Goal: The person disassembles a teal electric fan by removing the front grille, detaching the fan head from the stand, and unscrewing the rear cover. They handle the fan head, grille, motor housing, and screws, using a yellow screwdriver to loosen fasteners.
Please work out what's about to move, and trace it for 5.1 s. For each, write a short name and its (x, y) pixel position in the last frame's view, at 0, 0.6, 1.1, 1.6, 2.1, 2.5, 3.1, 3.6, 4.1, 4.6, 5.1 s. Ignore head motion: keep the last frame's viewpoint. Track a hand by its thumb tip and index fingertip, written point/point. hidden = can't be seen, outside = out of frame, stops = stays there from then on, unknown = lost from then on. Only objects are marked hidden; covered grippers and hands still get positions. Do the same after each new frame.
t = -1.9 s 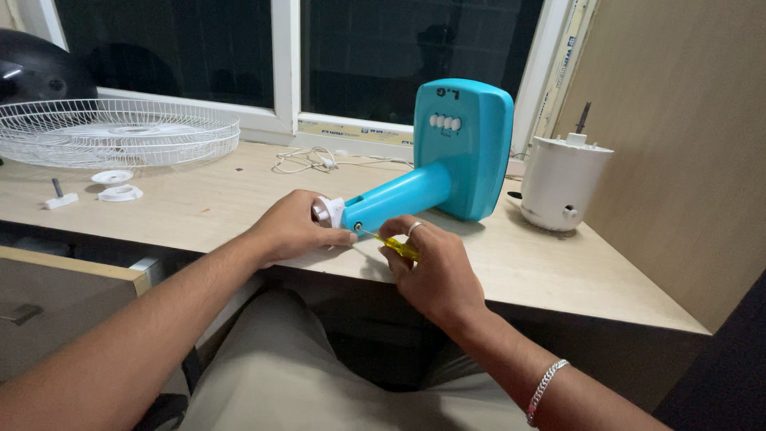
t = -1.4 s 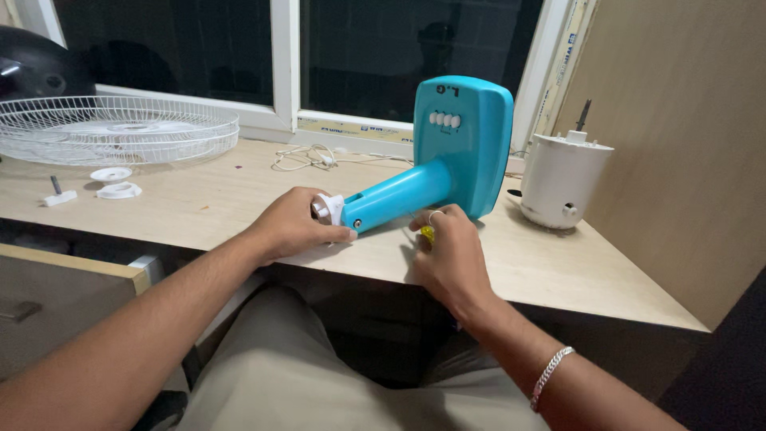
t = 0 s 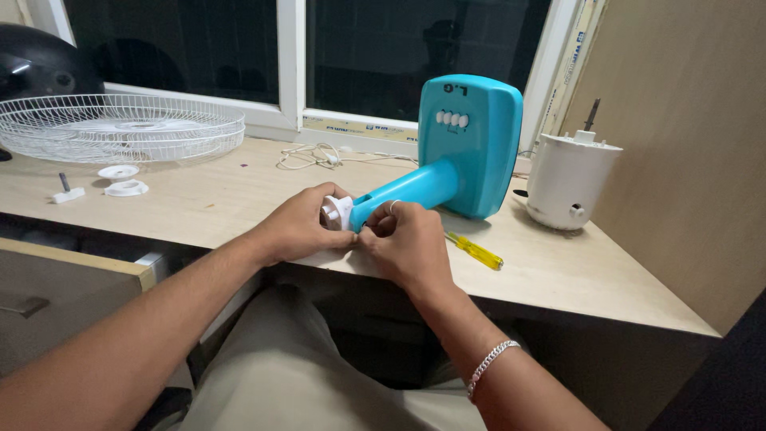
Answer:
teal fan stand with base: (443, 168) (443, 167) (442, 166) (442, 166) (443, 167) (442, 166) (434, 155) (423, 148) (413, 146) (387, 136) (359, 136)
metal bolt: hidden (367, 224) (377, 219) (392, 225) hidden hidden hidden hidden hidden hidden hidden
left hand: (351, 242)/(349, 205) (352, 241)/(348, 210) (354, 241)/(348, 206) (343, 238)/(347, 202) (348, 231)/(347, 206) (347, 229)/(342, 210) (378, 241)/(360, 213) (380, 242)/(383, 202) (375, 214)/(387, 210) (395, 221)/(388, 228) (379, 229)/(380, 233)
right hand: (366, 231)/(373, 225) (367, 231)/(377, 226) (387, 211)/(385, 215) (395, 197)/(393, 211) (382, 216)/(366, 204) (380, 220)/(365, 198) (364, 204)/(409, 201) (385, 203)/(402, 199) (424, 183)/(413, 220) (402, 195)/(395, 216) (385, 190)/(389, 231)

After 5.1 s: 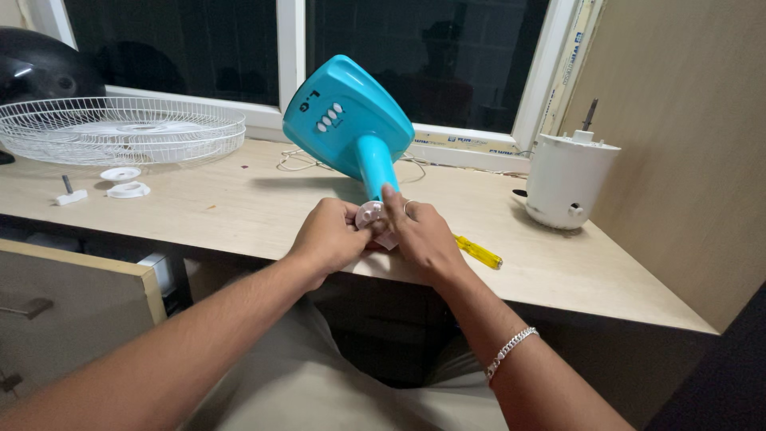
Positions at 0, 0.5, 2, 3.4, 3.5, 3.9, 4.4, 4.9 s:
teal fan stand with base: (359, 138) (360, 136) (385, 140) (391, 140) (390, 140) (392, 142) (391, 144) (352, 146)
left hand: (380, 230)/(381, 233) (378, 240)/(385, 228) (381, 237)/(373, 192) (374, 238)/(370, 231) (373, 237)/(370, 232) (371, 234)/(371, 234) (368, 236)/(370, 236) (377, 233)/(377, 231)
right hand: (385, 191)/(390, 232) (368, 218)/(392, 226) (399, 215)/(400, 214) (408, 220)/(428, 208) (407, 217)/(429, 197) (417, 209)/(441, 192) (439, 201)/(449, 189) (414, 202)/(434, 190)

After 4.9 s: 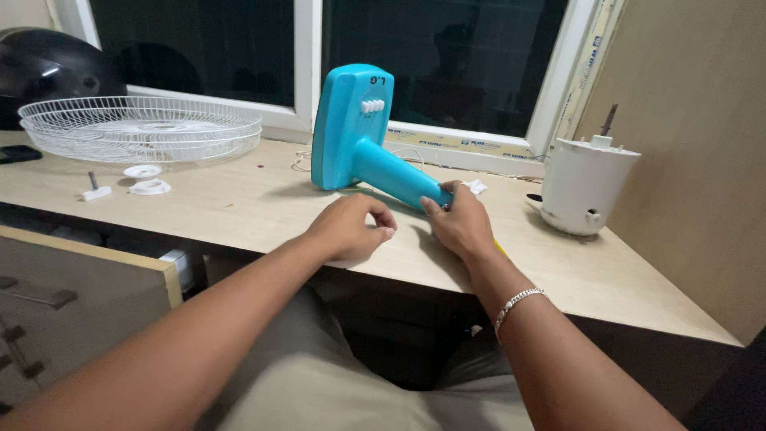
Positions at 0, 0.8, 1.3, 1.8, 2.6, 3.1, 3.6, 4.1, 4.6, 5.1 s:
metal bolt: hidden hidden hidden hidden (427, 199) (399, 207) stops
left hand: (389, 233)/(389, 231) (370, 193)/(368, 201) (372, 190)/(366, 202) (369, 189)/(364, 200) (394, 198)/(397, 200) (393, 208)/(393, 205) (395, 208)/(393, 210) (399, 208)/(391, 219) (397, 221)/(399, 210) (389, 208)/(393, 211)
right hand: (425, 203)/(445, 192) (232, 357)/(231, 352) (252, 302)/(234, 287) (243, 338)/(236, 307) (418, 207)/(418, 211) (403, 213)/(406, 216) (400, 220)/(402, 219) (400, 224)/(404, 221) (403, 220)/(403, 220) (406, 217)/(407, 221)

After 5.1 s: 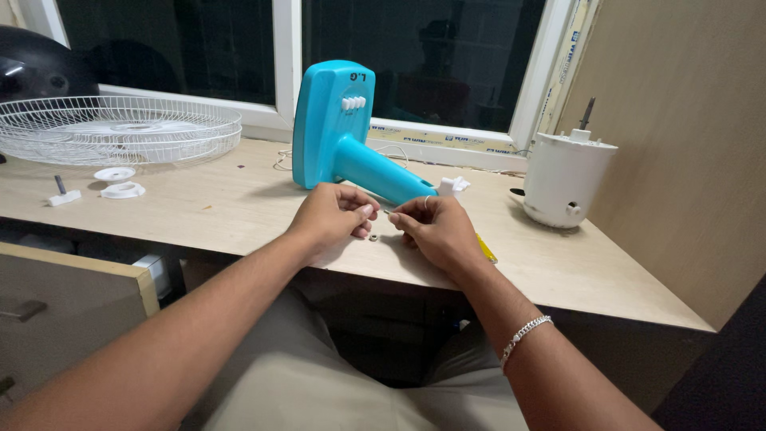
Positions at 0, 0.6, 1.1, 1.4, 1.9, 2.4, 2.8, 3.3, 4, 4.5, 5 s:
metal bolt: (385, 212) (395, 212) (393, 214) (394, 223) stops
left hand: (376, 208)/(380, 211) (390, 223)/(380, 226) (389, 222)/(382, 223) (390, 217)/(384, 218) (400, 228)/(392, 223) (397, 224)/(392, 224) (395, 217)/(387, 221) (396, 231)/(390, 218) (395, 224)/(389, 220) (397, 223)/(388, 224) (396, 218)/(391, 224)
right hand: (393, 217)/(394, 220) (400, 205)/(402, 222) (398, 212)/(401, 220) (403, 226)/(397, 222) (409, 223)/(405, 221) (404, 227)/(402, 224) stops

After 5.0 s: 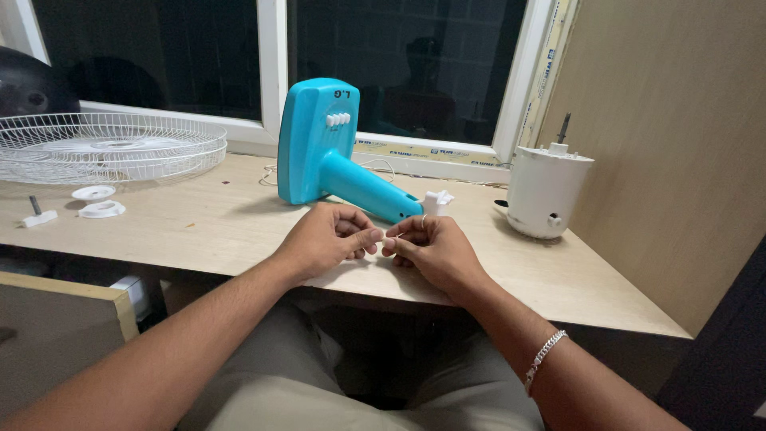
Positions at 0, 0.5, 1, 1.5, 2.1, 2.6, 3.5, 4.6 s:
left hand: (381, 235)/(377, 241) (377, 230)/(375, 233) (379, 232)/(376, 237) (377, 241)/(378, 224) stops

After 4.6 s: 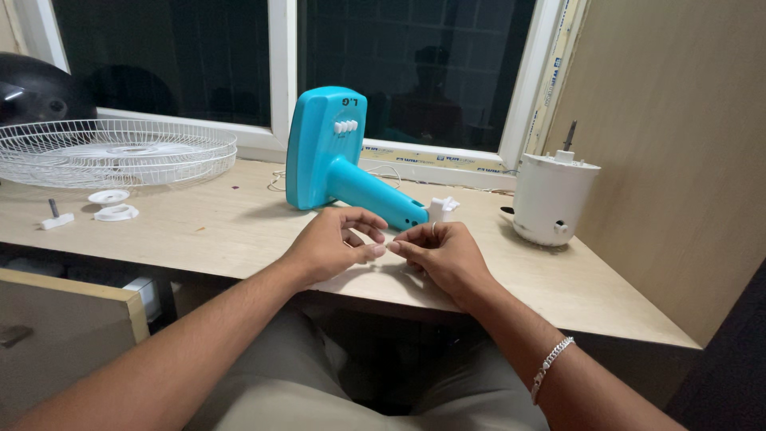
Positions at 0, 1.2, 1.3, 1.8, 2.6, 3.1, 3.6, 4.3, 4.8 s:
left hand: (384, 250)/(383, 231) (383, 255)/(386, 229) (385, 248)/(388, 230) (383, 250)/(388, 231) (385, 248)/(387, 233) (381, 243)/(386, 231) (386, 257)/(387, 241) (318, 222)/(317, 213) (153, 220)/(151, 212)

